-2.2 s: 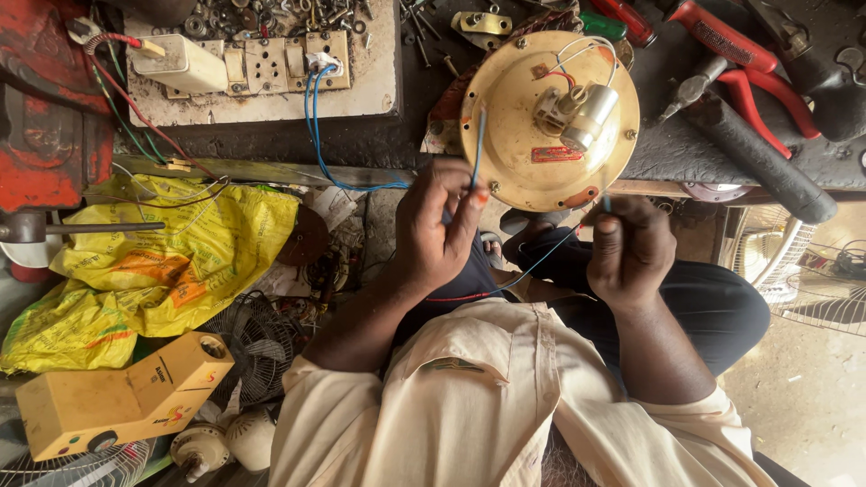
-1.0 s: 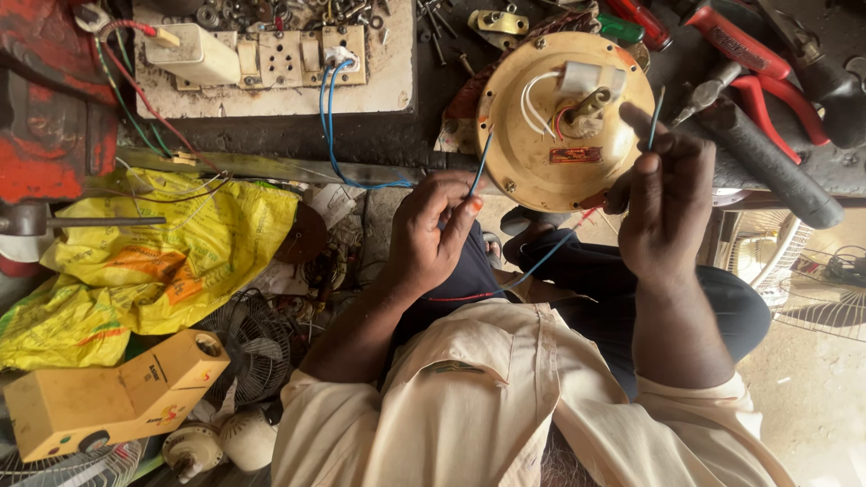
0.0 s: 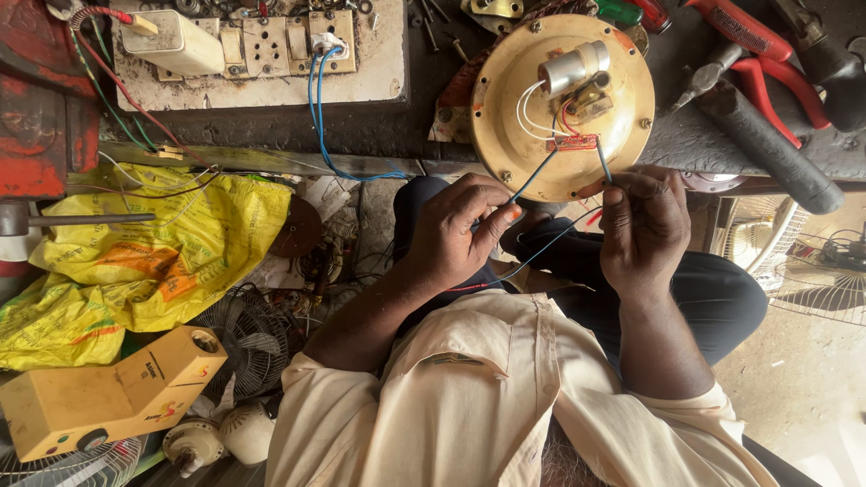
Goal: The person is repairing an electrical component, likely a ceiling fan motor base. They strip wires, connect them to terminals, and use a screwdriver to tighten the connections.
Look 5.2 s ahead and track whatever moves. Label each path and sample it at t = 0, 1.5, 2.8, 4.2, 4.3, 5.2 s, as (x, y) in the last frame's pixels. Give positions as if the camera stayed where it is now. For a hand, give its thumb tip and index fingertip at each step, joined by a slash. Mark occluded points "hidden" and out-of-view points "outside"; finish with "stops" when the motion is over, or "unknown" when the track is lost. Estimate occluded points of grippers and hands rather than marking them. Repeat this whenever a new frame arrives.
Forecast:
blue test lead wire: (522, 188) (525, 194) (508, 200) (222, 318) (234, 261) (176, 268)
blue test lead wire with red section: (605, 168) (615, 150) (475, 254) (223, 332) (245, 288) (168, 283)
left hand: (516, 210)/(506, 201) (512, 213)/(502, 204) (521, 230)/(528, 210) outside outside (100, 265)/(118, 245)
right hand: (611, 186)/(609, 182) (623, 165)/(620, 163) (509, 250)/(521, 245) (411, 278)/(404, 276) (396, 275)/(389, 274) (383, 296)/(362, 243)

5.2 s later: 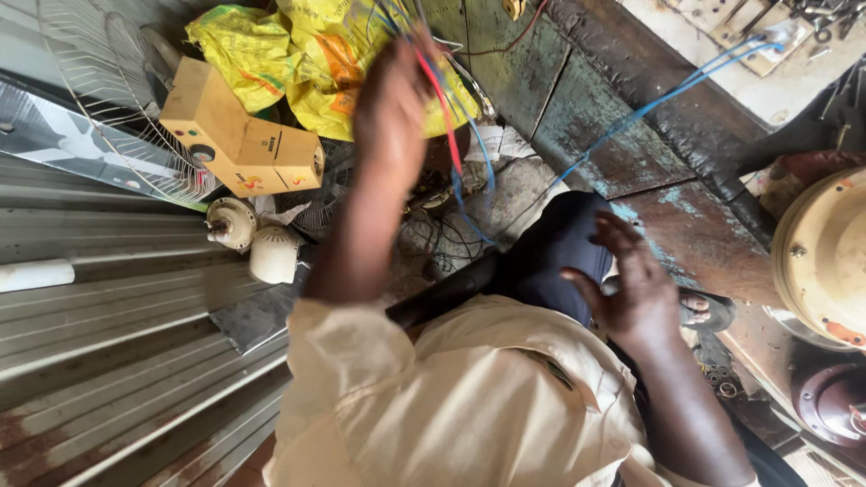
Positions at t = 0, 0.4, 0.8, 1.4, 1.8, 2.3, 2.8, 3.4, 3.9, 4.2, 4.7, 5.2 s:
cream ceiling fan motor with capacitor: (828, 257) (828, 257) (828, 257) (835, 224) (847, 254) (827, 243) (826, 245) (836, 247) (845, 251) (850, 251) (834, 250) (839, 250)
blue test lead wire: (453, 108) (416, 122) (455, 84) (486, 77) stops
blue test lead wire with red section: (444, 115) (448, 73) (451, 35) (488, 49) stops
left hand: (398, 53)/(420, 49) outside outside outside outside outside outside outside outside outside outside outside
right hand: (562, 272)/(604, 221) (627, 316)/(654, 293) (652, 344)/(670, 321) (685, 366)/(719, 345) (694, 378)/(727, 359) (700, 383)/(735, 366) (740, 372)/(773, 365) (865, 304)/outside outside outside outside outside

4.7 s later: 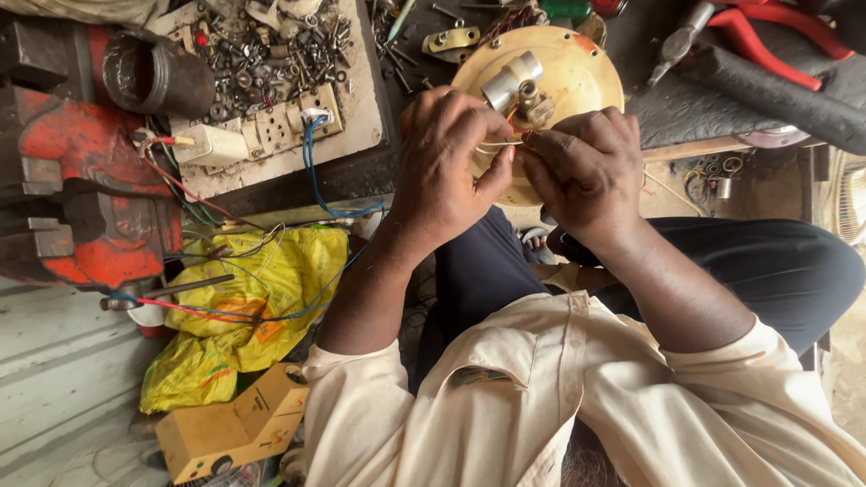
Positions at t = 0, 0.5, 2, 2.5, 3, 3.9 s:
cream ceiling fan motor with capacitor: (539, 111) (540, 109) (540, 107) (537, 110) (557, 119) (539, 135)
green-handled screwdriver: (563, 7) (563, 7) (563, 7) hidden hidden (677, 197)
left hand: (507, 154)/(500, 134) (534, 135)/(525, 121) (534, 138)/(530, 124) (530, 124)/(521, 113) stops
right hand: (526, 158)/(531, 139) (527, 148)/(536, 139) (596, 70)/(622, 64) unknown

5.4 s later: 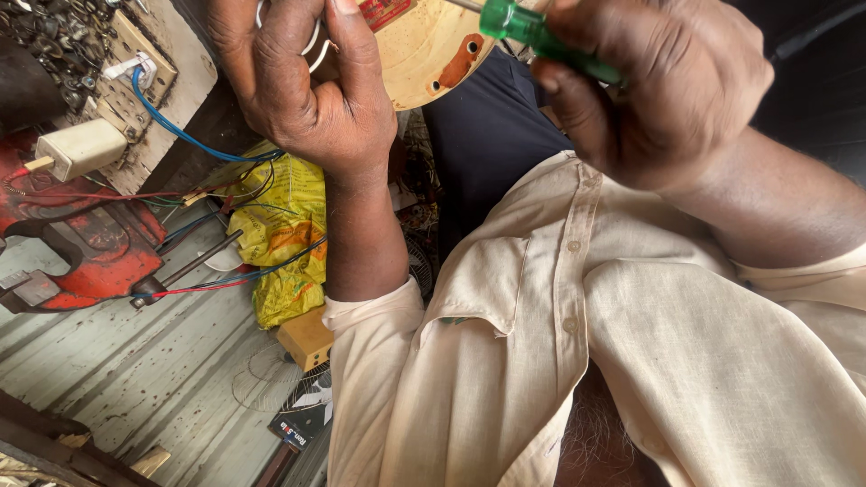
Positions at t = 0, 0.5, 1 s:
right hand: (549, 51)/(571, 20) (541, 52)/(555, 3) (562, 53)/(560, 33)

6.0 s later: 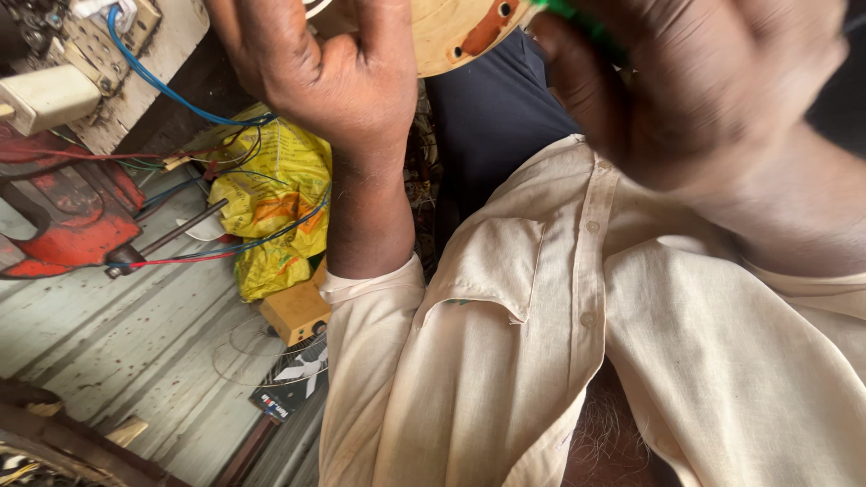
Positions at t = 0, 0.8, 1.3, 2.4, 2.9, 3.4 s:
right hand: (603, 48)/outside (587, 67)/(553, 27) (587, 77)/(554, 40) (602, 65)/(568, 33) (613, 51)/(584, 15) (610, 40)/(582, 7)

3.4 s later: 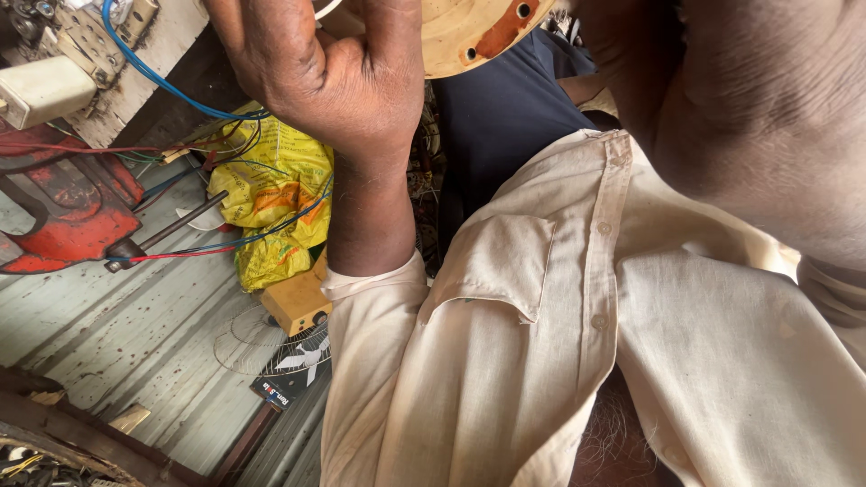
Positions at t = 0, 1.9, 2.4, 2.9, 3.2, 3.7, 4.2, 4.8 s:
cream ceiling fan motor with capacitor: (471, 27) hidden (466, 22) outside outside (142, 203) (161, 107) (170, 156)
green-handled screwdriver: hidden hidden hidden outside (655, 8) (531, 225) (202, 331) (270, 259)

